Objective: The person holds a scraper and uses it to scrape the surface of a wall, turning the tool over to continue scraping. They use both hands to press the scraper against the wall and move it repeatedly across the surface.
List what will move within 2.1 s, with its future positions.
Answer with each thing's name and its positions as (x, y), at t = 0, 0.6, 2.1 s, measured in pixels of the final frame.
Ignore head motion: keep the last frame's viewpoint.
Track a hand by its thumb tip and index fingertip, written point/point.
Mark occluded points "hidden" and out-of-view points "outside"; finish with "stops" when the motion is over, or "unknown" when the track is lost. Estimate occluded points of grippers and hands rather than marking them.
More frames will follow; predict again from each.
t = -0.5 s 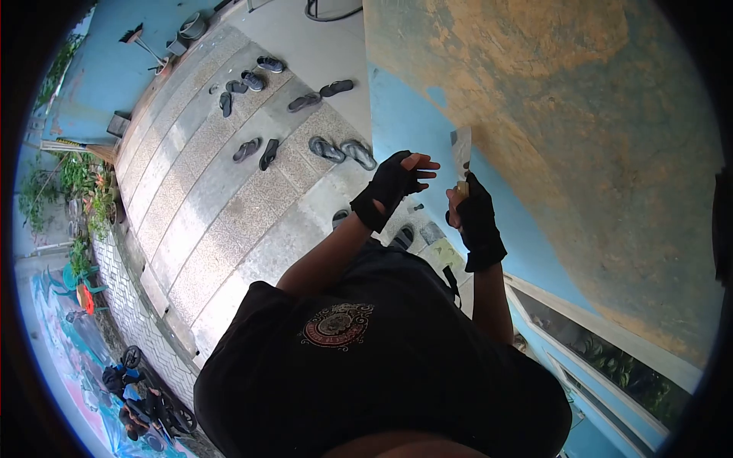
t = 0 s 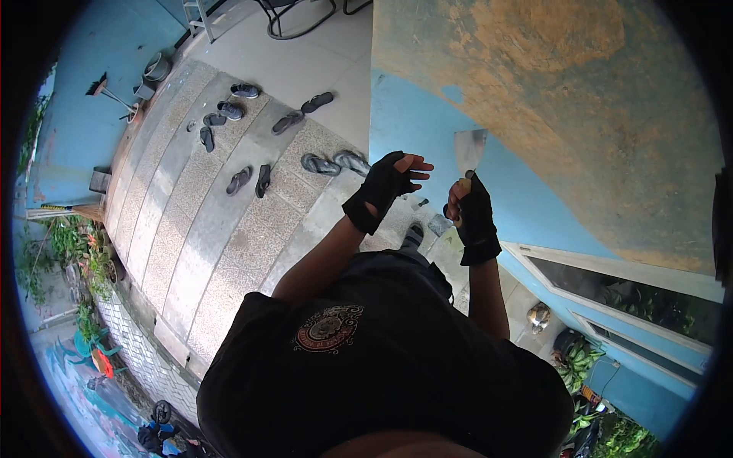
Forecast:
metal paint scraper: (467, 163) (462, 152) (464, 117)
left hand: (409, 154)/(421, 159) (450, 146)/(469, 158) (447, 102)/(465, 124)
right hand: (457, 185)/(458, 186) (447, 183)/(450, 182) (458, 147)/(457, 142)

